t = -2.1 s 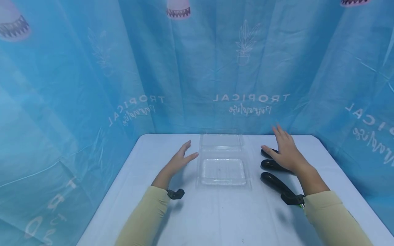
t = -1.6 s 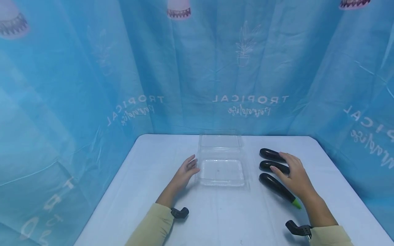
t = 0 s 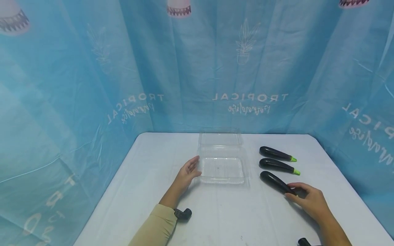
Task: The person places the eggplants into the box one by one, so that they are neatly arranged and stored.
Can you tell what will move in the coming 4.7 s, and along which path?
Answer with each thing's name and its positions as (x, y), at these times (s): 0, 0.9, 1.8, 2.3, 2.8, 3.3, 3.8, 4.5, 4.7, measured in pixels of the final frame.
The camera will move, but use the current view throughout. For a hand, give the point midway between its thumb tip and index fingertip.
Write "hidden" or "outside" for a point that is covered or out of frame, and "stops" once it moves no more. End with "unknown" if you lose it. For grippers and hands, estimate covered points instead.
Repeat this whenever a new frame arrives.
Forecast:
dark eggplant with green stem: (280, 185) (280, 181) (272, 171) (262, 163) (250, 156) (243, 153) (236, 152) (229, 153) (227, 153)
right hand: (280, 188) (283, 183) (276, 173) (266, 165) (252, 158) (245, 154) (239, 152) (230, 153) (228, 152)

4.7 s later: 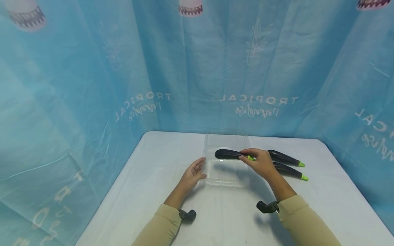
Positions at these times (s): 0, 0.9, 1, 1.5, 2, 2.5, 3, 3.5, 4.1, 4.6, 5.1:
dark eggplant with green stem: (234, 155) (228, 155) (228, 156) (225, 158) (224, 159) (224, 159) (224, 159) (227, 163) stops
right hand: (235, 155) (230, 154) (229, 155) (225, 156) (224, 156) (224, 157) (226, 157) (229, 155) (253, 148) (285, 152) (300, 169)

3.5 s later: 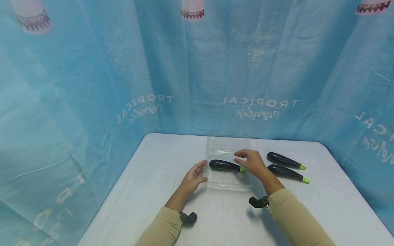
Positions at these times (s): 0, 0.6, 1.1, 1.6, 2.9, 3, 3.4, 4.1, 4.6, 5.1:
dark eggplant with green stem: (288, 173) (288, 173) (288, 173) (288, 173) (290, 171) (290, 171) (288, 169) (283, 163) (270, 161) (248, 163)
right hand: (230, 157) (254, 150) (286, 155) (301, 172) (295, 176) (295, 175) (295, 173) (290, 166) (276, 162) (256, 163)

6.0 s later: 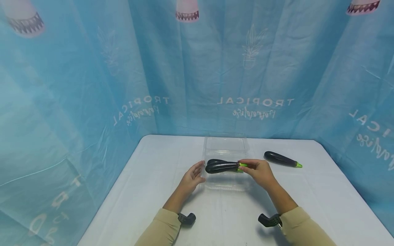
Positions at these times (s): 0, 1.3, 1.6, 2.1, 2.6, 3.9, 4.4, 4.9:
dark eggplant with green stem: (226, 167) (224, 168) (224, 169) (224, 170) (227, 172) (229, 179) stops
right hand: (234, 165) (231, 167) (231, 167) (232, 169) (232, 169) (244, 161) (273, 157) (293, 159)

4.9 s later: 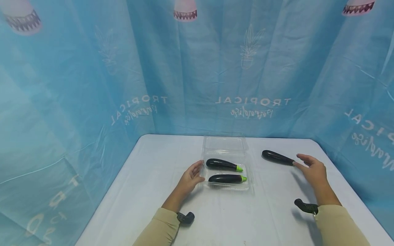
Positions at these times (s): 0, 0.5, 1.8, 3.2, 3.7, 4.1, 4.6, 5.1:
dark eggplant with green stem: (280, 159) (281, 158) (276, 157) (241, 156) (233, 166) (231, 168) (228, 170) (227, 171)
right hand: (290, 158) (287, 161) (281, 159) (248, 157) (239, 163) (236, 167) stops

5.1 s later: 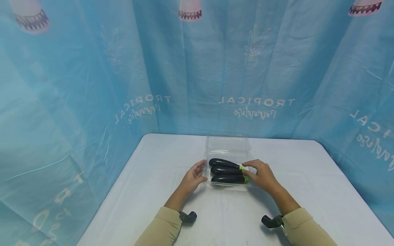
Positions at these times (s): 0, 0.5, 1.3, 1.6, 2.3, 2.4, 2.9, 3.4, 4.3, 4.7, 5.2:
left hand: (202, 168) (201, 167) (198, 146) (201, 147) (200, 146) (200, 146) (201, 149) (201, 153) (203, 166) stops
right hand: (238, 167) (254, 159) (251, 149) (250, 150) (250, 149) (250, 149) (248, 152) (253, 156) (250, 168) stops

